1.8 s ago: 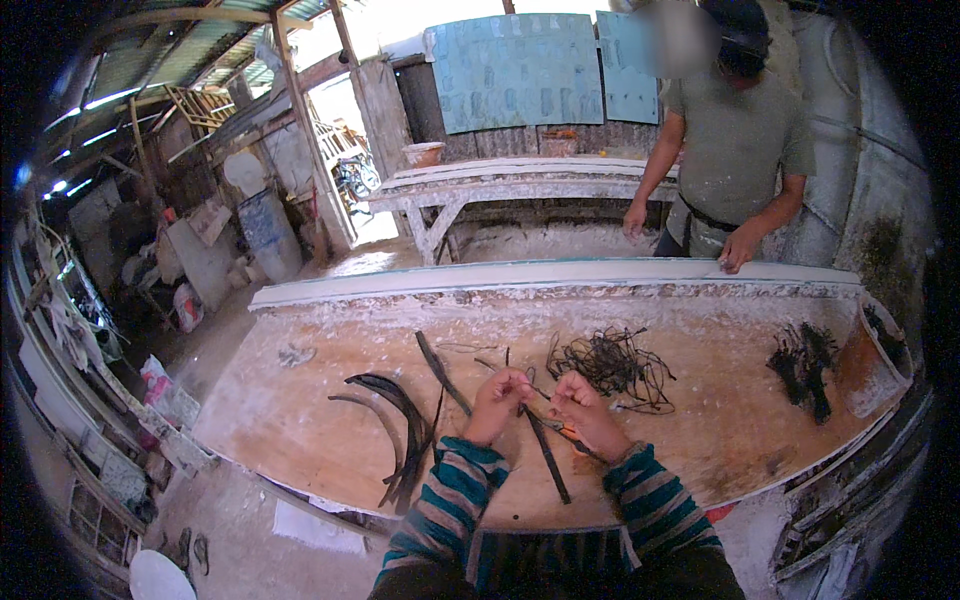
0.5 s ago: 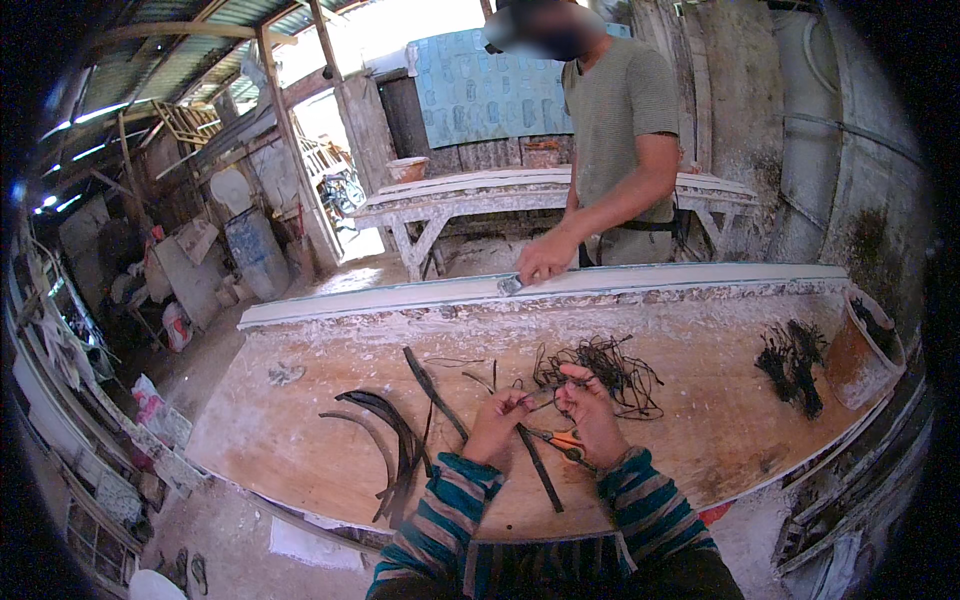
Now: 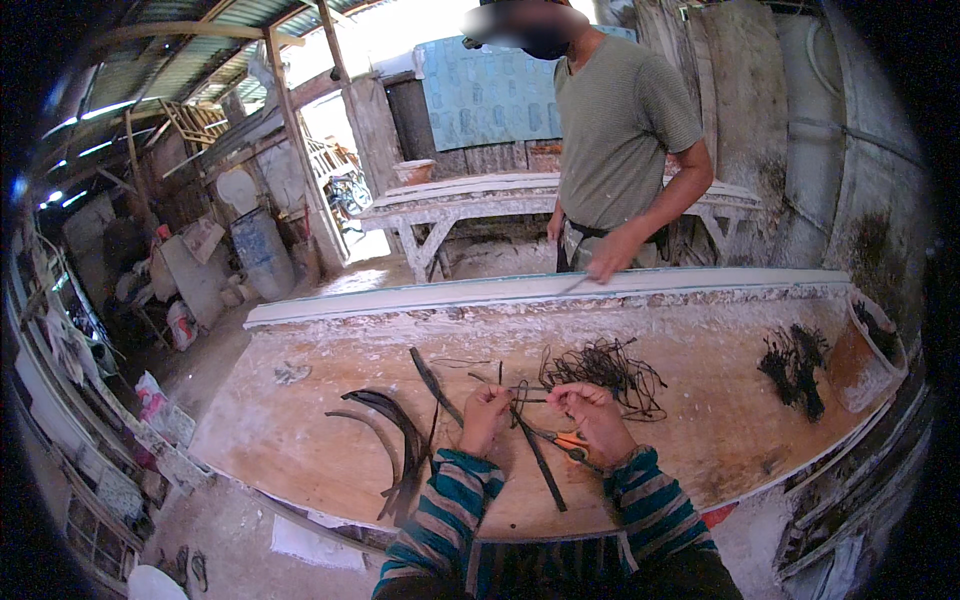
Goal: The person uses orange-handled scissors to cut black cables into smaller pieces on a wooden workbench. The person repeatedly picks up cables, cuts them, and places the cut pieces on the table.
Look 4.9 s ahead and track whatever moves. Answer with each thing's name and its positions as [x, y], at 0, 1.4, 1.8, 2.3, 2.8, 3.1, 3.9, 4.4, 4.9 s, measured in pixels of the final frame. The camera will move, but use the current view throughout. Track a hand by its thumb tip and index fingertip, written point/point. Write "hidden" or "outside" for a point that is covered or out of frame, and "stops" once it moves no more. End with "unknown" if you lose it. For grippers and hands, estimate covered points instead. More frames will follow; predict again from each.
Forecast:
thin black cable strand: [528, 394] [505, 403] [516, 399] [516, 404] [523, 406] [545, 402] [520, 400] [522, 414] [573, 410]
left hand: [511, 391]/[509, 395] [486, 385]/[492, 379] [500, 389]/[504, 383] [498, 388]/[501, 383] [507, 394]/[510, 388] [535, 411]/[537, 406] [502, 389]/[500, 379] [509, 396]/[509, 391] [560, 436]/[562, 432]
right hand: [567, 396]/[556, 390] [533, 439]/[526, 436] [535, 422]/[543, 398] [530, 437]/[525, 433] [541, 432]/[541, 428] [560, 403]/[565, 401] [545, 425]/[541, 423] [538, 441]/[541, 434] [585, 387]/[587, 383]

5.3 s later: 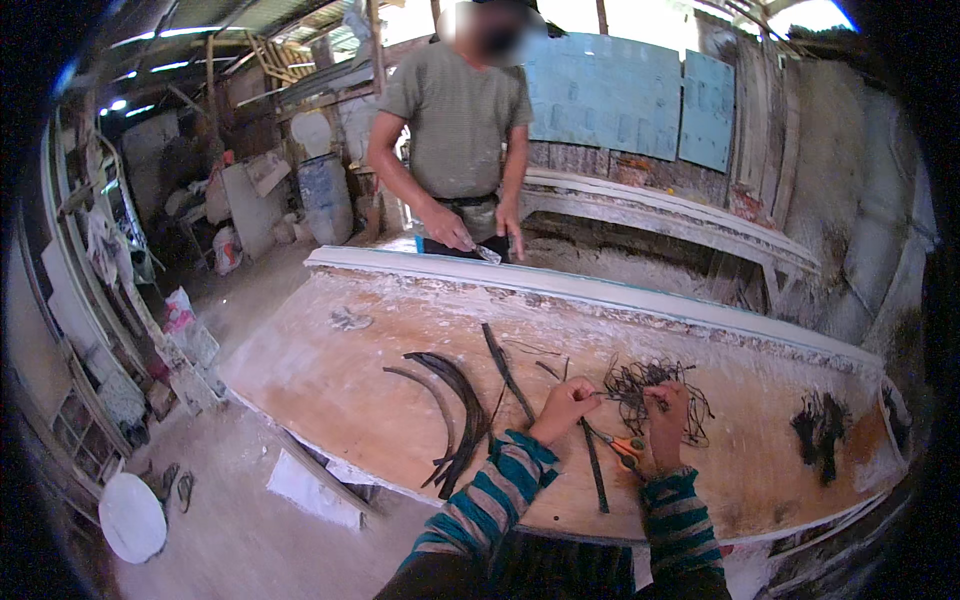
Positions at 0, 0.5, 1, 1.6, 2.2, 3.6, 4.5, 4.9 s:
thin black cable strand: [621, 394] [579, 401] [621, 390] [603, 378] [599, 398] [588, 408] hidden hidden
left hand: [601, 400]/[597, 399] [585, 368]/[585, 370] [615, 391]/[614, 389] [586, 381]/[582, 381] [585, 387]/[587, 387] [586, 385]/[584, 388] [640, 450]/[635, 443] [614, 487]/[609, 478]
right hand: [651, 398]/[653, 393] [576, 437]/[578, 426] [632, 392]/[637, 398] [635, 381]/[635, 377] [619, 412]/[617, 414] [590, 435]/[594, 428] [645, 398]/[647, 385] [606, 388]/[604, 377]

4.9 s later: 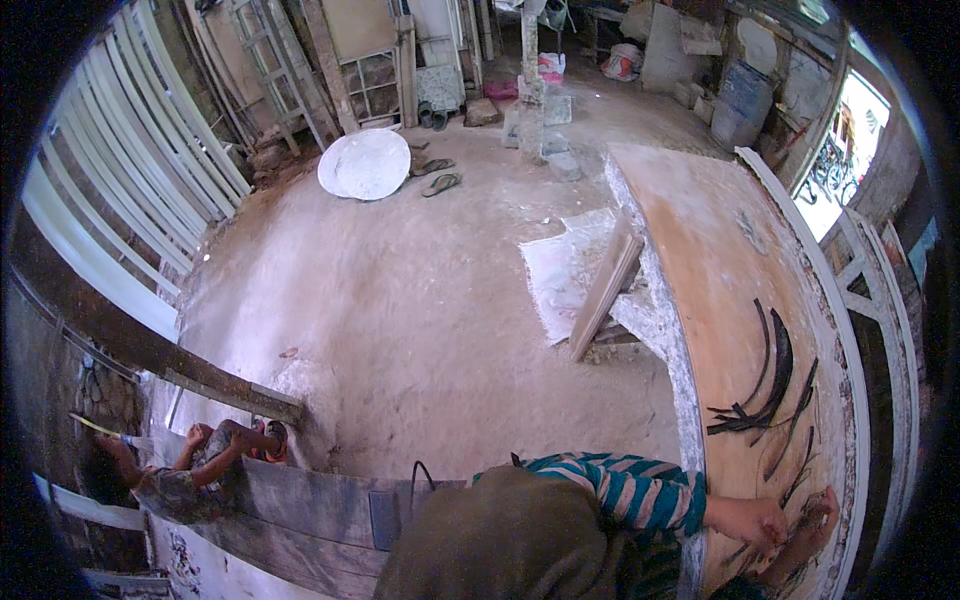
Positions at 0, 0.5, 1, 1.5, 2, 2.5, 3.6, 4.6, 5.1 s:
thin black cable strand: hidden hidden hidden [819, 514] [803, 530] [805, 553] [811, 496] [816, 503] [808, 483]
left hand: [762, 557]/[767, 548] [767, 541]/[769, 534] [805, 466]/[805, 465] [832, 497]/[832, 496] [803, 527]/[799, 526] [786, 568]/[783, 566] [815, 469]/[813, 464] [820, 476]/[819, 478] [825, 458]/[819, 460]
right hand: [825, 498]/[829, 490] [826, 493]/[830, 491] [781, 539]/[787, 534] [807, 530]/[808, 533] [808, 531]/[805, 541] [821, 541]/[824, 537] [806, 521]/[805, 527] [809, 536]/[805, 538] [795, 516]/[791, 519]

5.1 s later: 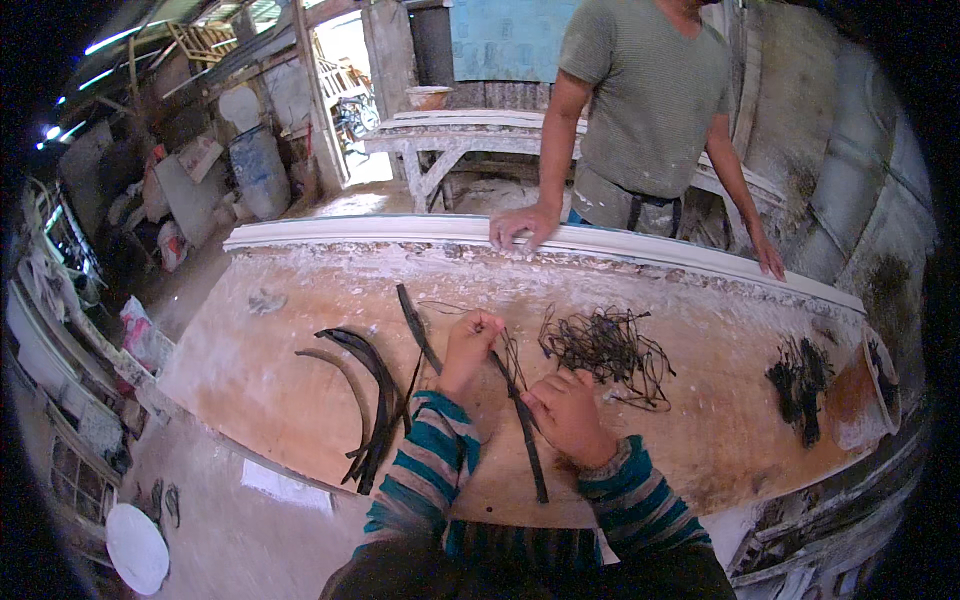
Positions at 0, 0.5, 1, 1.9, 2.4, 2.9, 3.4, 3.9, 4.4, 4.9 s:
long flat black cable strip: [531, 447] [531, 447] [542, 422] [549, 328] [546, 326] [568, 334] [586, 325] [610, 287] [605, 301] [606, 293]
left hand: [500, 319]/[500, 327] [488, 348]/[494, 340] [507, 350]/[506, 346] [495, 328]/[492, 325] [482, 320]/[479, 318] [495, 336]/[499, 329] [495, 339]/[499, 331] [555, 357]/[560, 354] [562, 361]/[569, 348] [566, 365]/[570, 336]
right hand: [539, 389]/[542, 393] [601, 351]/[603, 350] [584, 358]/[587, 346] [605, 342]/[603, 345] [618, 344]/[610, 339] [646, 325]/[641, 335] [684, 317]/[678, 316] [592, 343]/[591, 343] [576, 357]/[581, 363] [576, 358]/[575, 357]

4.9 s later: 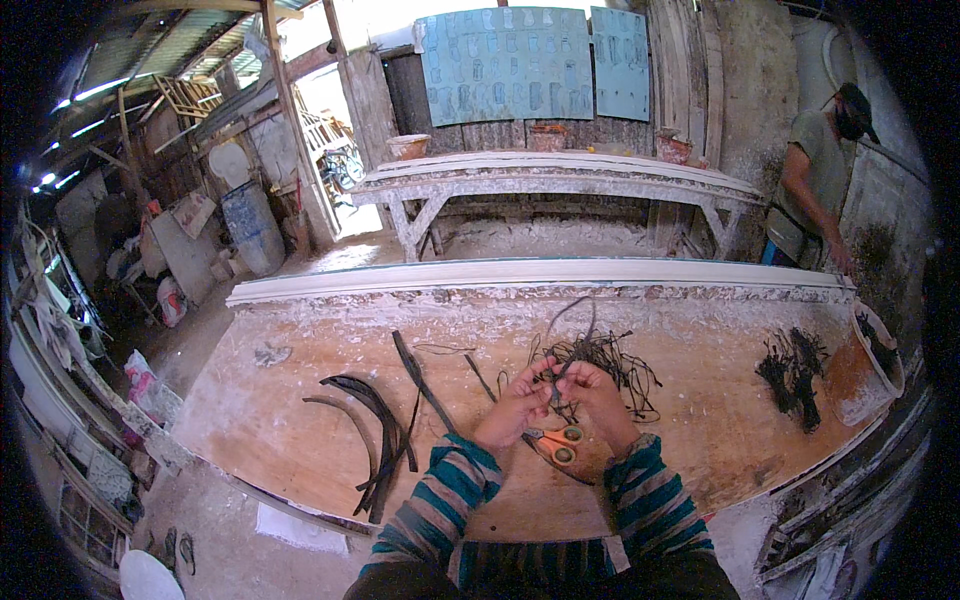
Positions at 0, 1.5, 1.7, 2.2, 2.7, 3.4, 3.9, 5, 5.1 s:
long flat black cable strip: [581, 318] [523, 390] [516, 387] [531, 354] [537, 348] [532, 350] [512, 365] [534, 360] [538, 361]
left hand: [553, 388]/[555, 362] [502, 357]/[506, 362] [483, 349]/[487, 354] [515, 365]/[518, 355] [543, 380]/[546, 385] [536, 379]/[540, 382] [544, 380]/[548, 386] stops
right hand: [562, 381]/[561, 380] [547, 424]/[546, 422] [545, 423]/[544, 422] [553, 396]/[551, 390] [550, 394]/[553, 390] [553, 397]/[545, 388] [557, 385]/[562, 390] stops

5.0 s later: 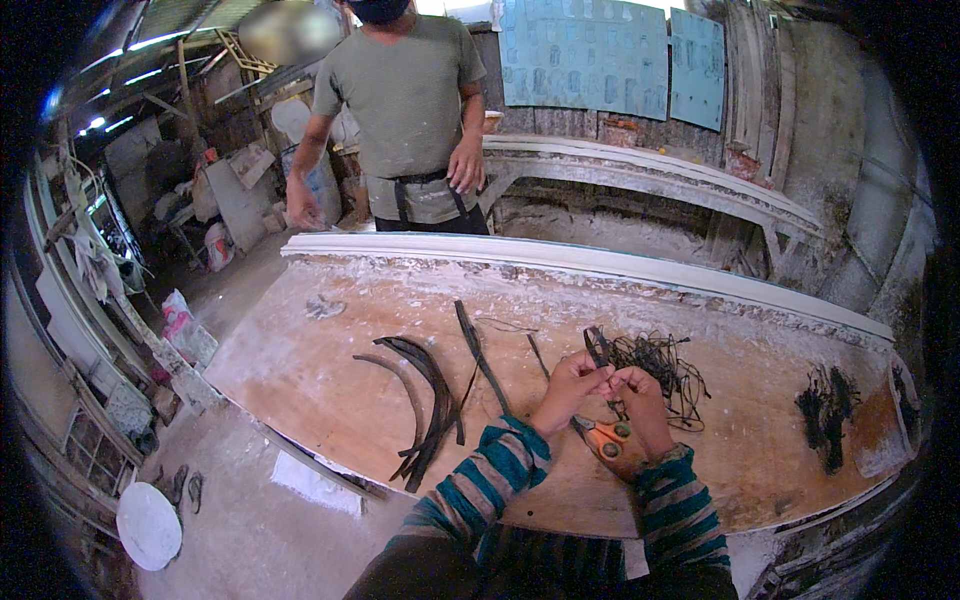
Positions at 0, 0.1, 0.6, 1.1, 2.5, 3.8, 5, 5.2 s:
long flat black cable strip: [597, 351] [601, 352] [620, 401] [612, 383] [622, 337] [606, 374] stops
left hand: [606, 368]/[605, 372] [608, 369]/[606, 372] [609, 382]/[608, 375] [608, 380]/[610, 373] [600, 368]/[602, 363] [601, 376]/[601, 357] [600, 377]/[590, 352] [599, 377]/[588, 350]

